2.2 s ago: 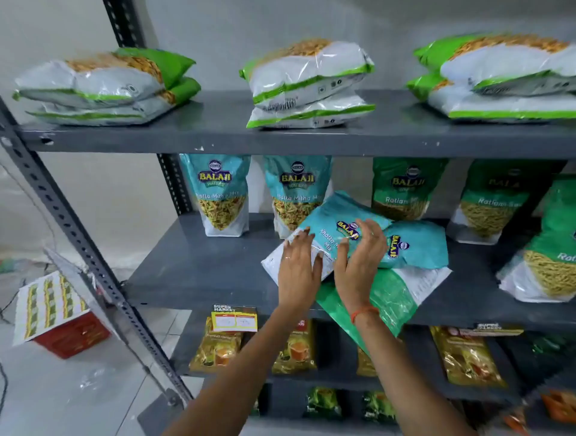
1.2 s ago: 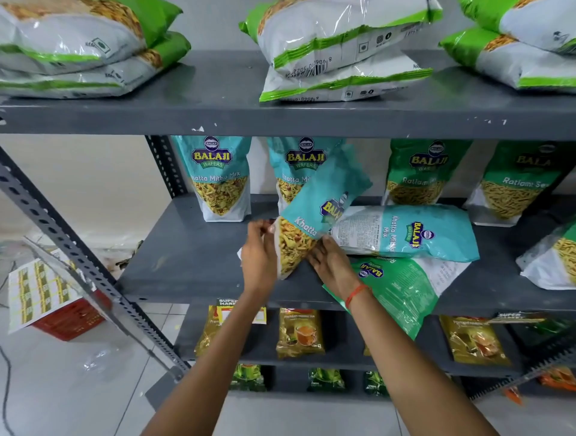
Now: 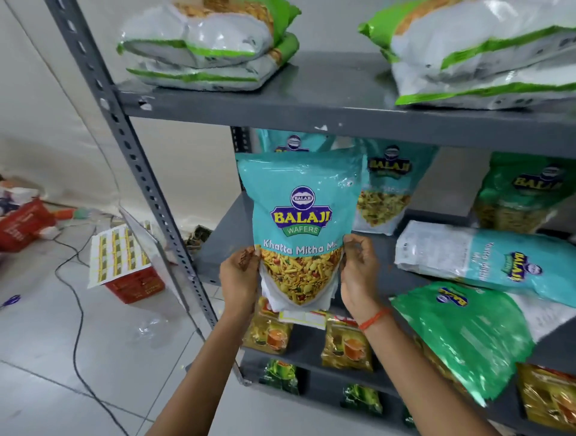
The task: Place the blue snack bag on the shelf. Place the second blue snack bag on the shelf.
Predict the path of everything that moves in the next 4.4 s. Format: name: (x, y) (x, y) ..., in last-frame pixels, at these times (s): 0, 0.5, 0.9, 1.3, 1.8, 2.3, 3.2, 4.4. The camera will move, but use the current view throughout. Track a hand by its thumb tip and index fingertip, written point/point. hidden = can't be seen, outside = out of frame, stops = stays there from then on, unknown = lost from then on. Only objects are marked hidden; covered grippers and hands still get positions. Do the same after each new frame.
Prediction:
blue Balaji Khatta Mitha snack bag: (301, 229) (246, 203) (240, 203) stops
blue Balaji Khatta Mitha snack bag: (491, 261) (491, 261) (491, 261) (491, 261) (470, 258) (426, 231) (388, 238) (350, 224)
left hand: (257, 250)/(263, 253) (207, 215)/(213, 211) (248, 219)/(221, 200) (394, 258)/(383, 230) (465, 278)/(467, 266) (396, 232)/(398, 230) (350, 247)/(348, 250) (411, 282)/(407, 251)
right hand: (345, 240)/(343, 238) (281, 217)/(278, 213) (302, 210)/(309, 199) (429, 256)/(440, 243) (496, 301)/(501, 289) (449, 260)/(447, 247) (447, 274)/(446, 278) (437, 260)/(436, 242)

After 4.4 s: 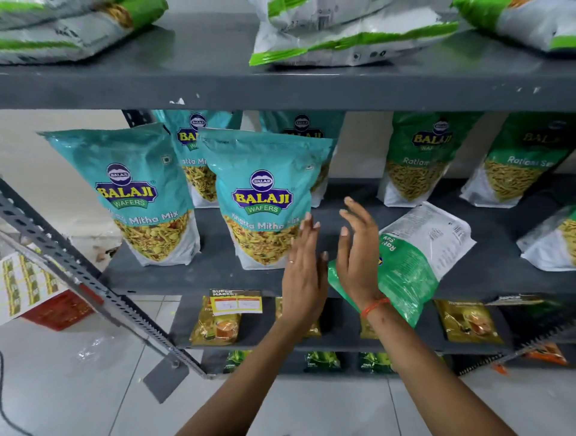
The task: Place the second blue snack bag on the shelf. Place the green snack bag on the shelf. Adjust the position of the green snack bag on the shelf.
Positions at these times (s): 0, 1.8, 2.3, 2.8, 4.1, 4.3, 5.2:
green Balaji Ratlami Sev snack bag: (409, 259) (412, 281) (441, 256) (494, 206) (435, 206) (431, 204) (424, 202)
green Balaji Ratlami Sev snack bag: (554, 239) (554, 239) (554, 239) (554, 239) (554, 239) (554, 239) outside
left hand: (325, 253)/(317, 223) (367, 261)/(383, 256) unknown
right hand: (346, 227)/(342, 209) (455, 269)/(445, 248) (460, 250)/(438, 251) (509, 240)/(507, 236) (467, 220)/(464, 217) (466, 221)/(461, 216) outside

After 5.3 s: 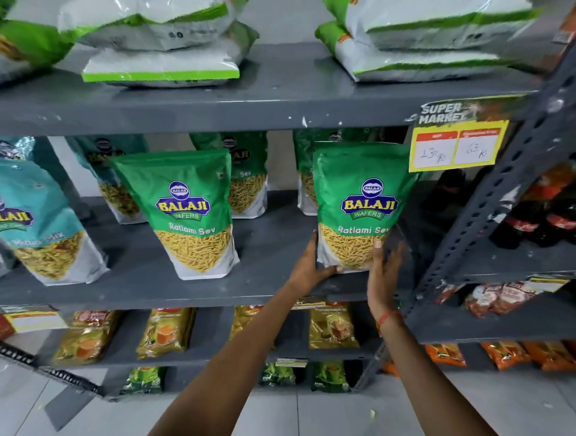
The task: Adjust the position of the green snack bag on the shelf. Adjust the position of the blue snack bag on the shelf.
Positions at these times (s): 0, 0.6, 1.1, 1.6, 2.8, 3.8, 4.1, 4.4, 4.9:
blue Balaji Khatta Mitha snack bag: (38, 225) (38, 225) (38, 225) (38, 225) (38, 225) (48, 220) (75, 218) (98, 219) (100, 220)
green Balaji Ratlami Sev snack bag: (187, 214) (187, 214) (187, 214) (198, 214) (231, 215) (205, 217) stops
green Balaji Ratlami Sev snack bag: (363, 207) (349, 209) (206, 247) stops
left hand: (342, 268)/(318, 235) (331, 266)/(315, 245) (289, 238)/(266, 208) (189, 261)/(177, 247) (219, 266)/(208, 252) (18, 251)/(1, 236) (47, 263)/(49, 246) (71, 268)/(65, 251) (71, 269)/(67, 252)
right hand: (376, 242)/(392, 237) (361, 247)/(364, 242) (302, 231)/(308, 213) (230, 257)/(230, 246) (238, 271)/(255, 250) (44, 253)/(88, 236) (76, 263)/(103, 248) (97, 264)/(119, 250) (103, 266)/(122, 254)

